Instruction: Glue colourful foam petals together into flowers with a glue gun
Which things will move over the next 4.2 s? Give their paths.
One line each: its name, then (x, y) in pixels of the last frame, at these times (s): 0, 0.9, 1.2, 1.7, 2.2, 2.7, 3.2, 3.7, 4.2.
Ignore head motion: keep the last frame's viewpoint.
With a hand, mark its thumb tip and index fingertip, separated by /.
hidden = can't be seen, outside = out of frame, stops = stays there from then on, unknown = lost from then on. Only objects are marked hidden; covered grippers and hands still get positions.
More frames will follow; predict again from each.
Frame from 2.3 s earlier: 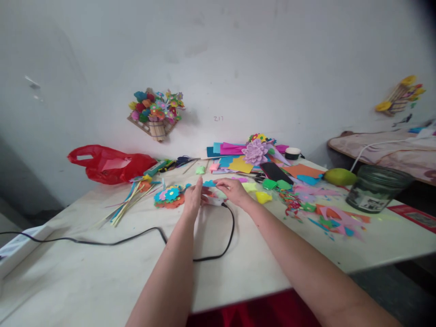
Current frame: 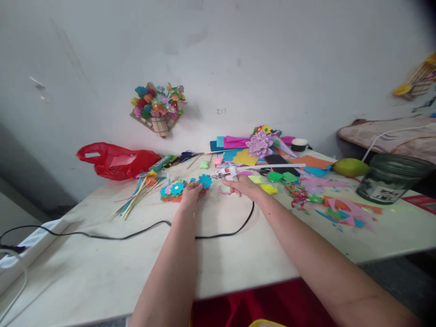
white hot glue gun: (230, 173) (238, 168) (237, 169) (228, 173) stops
left hand: (205, 184)/(202, 186) (204, 180)/(207, 178) (207, 182)/(204, 177) (203, 182)/(200, 181) stops
right hand: (222, 181)/(229, 187) (229, 172)/(231, 178) (228, 175)/(231, 181) (223, 181)/(230, 189) stops

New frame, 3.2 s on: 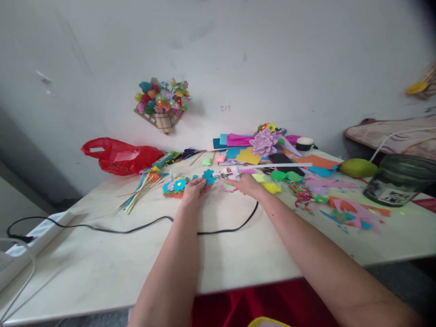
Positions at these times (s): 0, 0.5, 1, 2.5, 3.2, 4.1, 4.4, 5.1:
blue foam flower: (208, 177) (209, 177) (209, 177) (208, 177) (209, 177) (202, 173) (197, 169) (203, 169)
white hot glue gun: (232, 172) (232, 172) (232, 173) (231, 173) (232, 173) (231, 174) (225, 181) (213, 196)
left hand: (207, 180)/(205, 179) (207, 180)/(205, 180) (207, 180)/(204, 180) (206, 180)/(205, 179) (207, 180)/(205, 180) (200, 176)/(199, 177) (196, 173)/(194, 173) (201, 173)/(200, 173)

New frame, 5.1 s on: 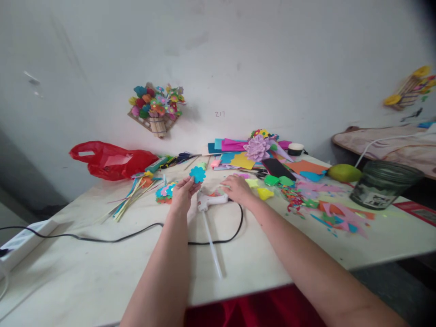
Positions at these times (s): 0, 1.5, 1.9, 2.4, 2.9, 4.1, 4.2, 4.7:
blue foam flower: (198, 174) (215, 182) (217, 183) (217, 183) stops
left hand: (195, 178)/(194, 179) (213, 185)/(212, 183) (214, 185)/(215, 183) (214, 185)/(213, 184) (215, 186)/(215, 184) (214, 183)/(212, 188) stops
right hand: (222, 188)/(220, 187) (222, 178)/(220, 178) (220, 182)/(216, 181) (221, 180)/(219, 173) (219, 183)/(220, 173) (220, 180)/(220, 186) (218, 183)/(219, 187) (219, 183)/(221, 186)

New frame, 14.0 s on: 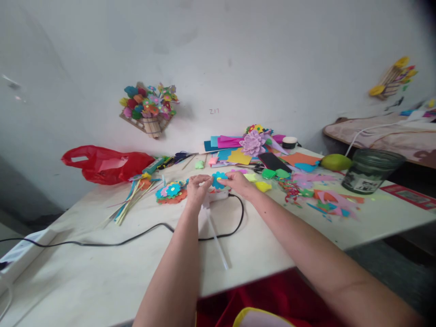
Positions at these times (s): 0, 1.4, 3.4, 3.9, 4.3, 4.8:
blue foam flower: (219, 181) (222, 182) (217, 179) (217, 179) (200, 173) (167, 191)
small yellow flower centre: hidden hidden (216, 178) (216, 177) (200, 172) hidden
right hand: (219, 181)/(221, 184) (218, 182)/(221, 183) (221, 177)/(220, 180) (221, 175)/(223, 182) (228, 172)/(229, 179) (230, 171)/(230, 177)

